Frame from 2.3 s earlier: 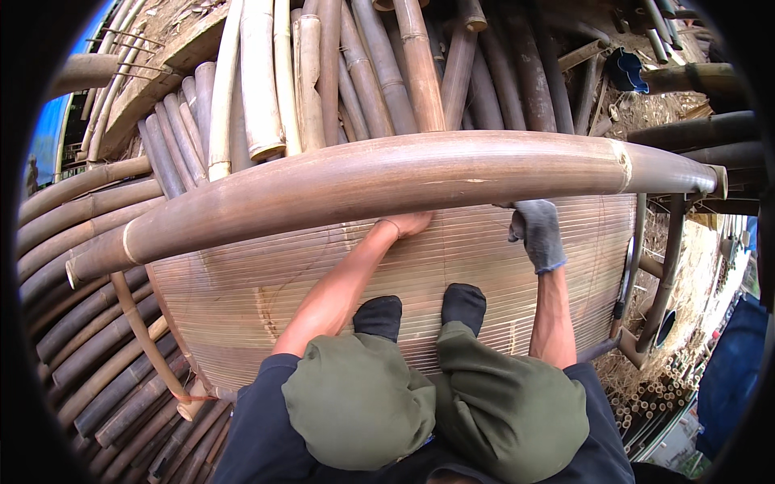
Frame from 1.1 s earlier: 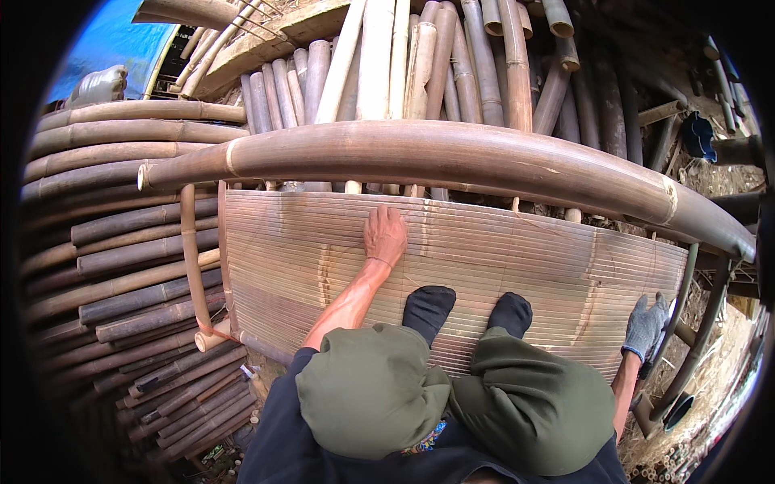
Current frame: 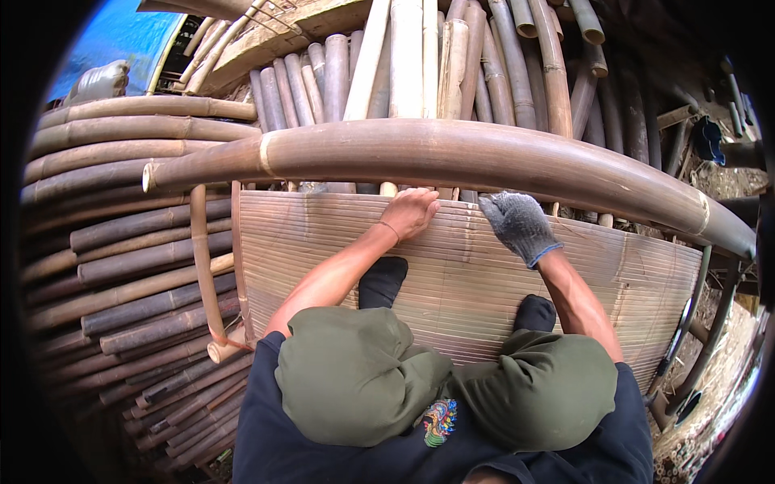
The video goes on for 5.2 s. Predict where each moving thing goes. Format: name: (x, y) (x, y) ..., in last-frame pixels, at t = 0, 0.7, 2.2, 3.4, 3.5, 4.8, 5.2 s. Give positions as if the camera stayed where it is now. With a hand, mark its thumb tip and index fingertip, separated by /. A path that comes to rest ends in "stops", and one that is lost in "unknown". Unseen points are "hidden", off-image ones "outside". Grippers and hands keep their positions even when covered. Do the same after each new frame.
left hand: (431, 206)/(427, 199) (439, 211)/(436, 203) (448, 249)/(447, 206) (435, 233)/(426, 212) (449, 243)/(446, 206) (441, 221)/(438, 206) (438, 216)/(436, 205)
right hand: (483, 212)/(485, 217) (457, 271)/(457, 267) (523, 218)/(529, 223) (473, 240)/(486, 227) (493, 282)/(511, 268) (468, 242)/(469, 242) (466, 260)/(467, 258)

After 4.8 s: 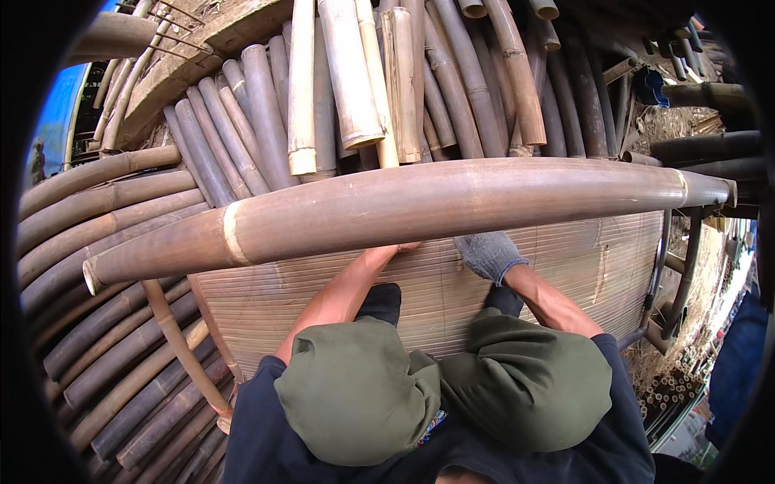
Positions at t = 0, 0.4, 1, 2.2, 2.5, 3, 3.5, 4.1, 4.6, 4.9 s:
left hand: (427, 228)/(418, 211) (423, 223)/(417, 211) (260, 270)/(248, 268) (235, 266)/(227, 254) (255, 234)/(252, 236) (257, 242)/(254, 233) (235, 240)/(235, 235) (260, 258)/(265, 243) (266, 237)/(263, 228) (252, 246)/(248, 238)
right hand: (462, 245)/(462, 244) (465, 265)/(466, 263) (598, 231)/(591, 237) (374, 245)/(374, 245) (374, 233)/(380, 217) (298, 230)/(312, 220) (299, 216)/(311, 204) (257, 230)/(269, 217) (296, 240)/(302, 239) (274, 256)/(285, 263)

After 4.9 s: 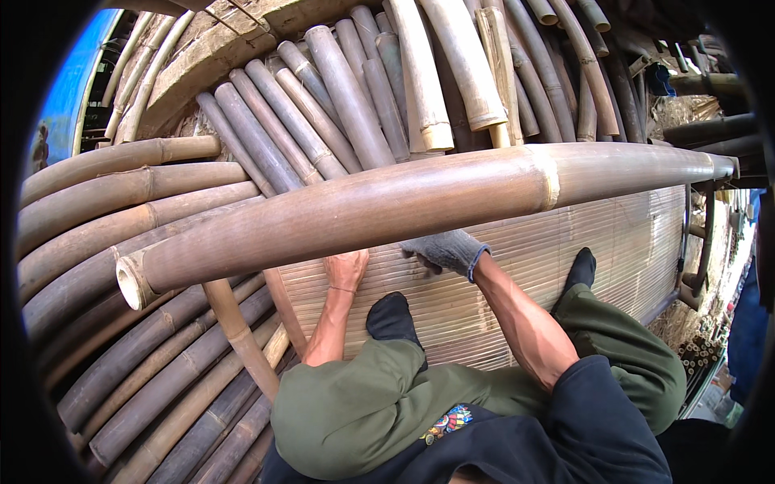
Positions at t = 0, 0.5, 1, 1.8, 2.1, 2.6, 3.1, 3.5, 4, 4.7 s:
long thin bamboo strip: hidden hidden hidden hidden hidden (718, 277) (719, 277) (736, 271) (685, 254) (521, 215)
left hand: (362, 231)/(353, 222) (361, 266)/(353, 257) (386, 339)/(387, 346) (327, 308)/(324, 290) (320, 265)/(341, 255) (505, 91)/(480, 88) (460, 75)/(429, 95) (671, 183)/(668, 153) (602, 246)/(593, 238) (341, 232)/(338, 225)
right hand: (407, 236)/(414, 245) (404, 257)/(400, 248) (431, 304)/(416, 265) (465, 306)/(467, 288) (597, 302)/(593, 299) (693, 303)/(687, 299) (704, 297)/(701, 297) (712, 270)/(708, 268) (647, 259)/(630, 220) (673, 201)/(664, 196)

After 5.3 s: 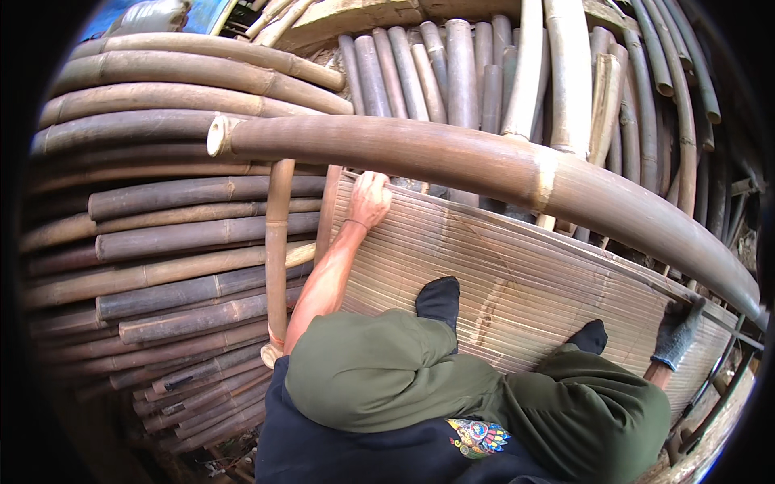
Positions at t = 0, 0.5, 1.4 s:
long thin bamboo strip: (557, 243) (660, 302) (649, 279)
left hand: (383, 193)/(382, 184) (433, 220)/(430, 194) (461, 218)/(446, 222)
right hand: (699, 298)/(691, 292) (681, 303)/(665, 300) (702, 293)/(704, 304)

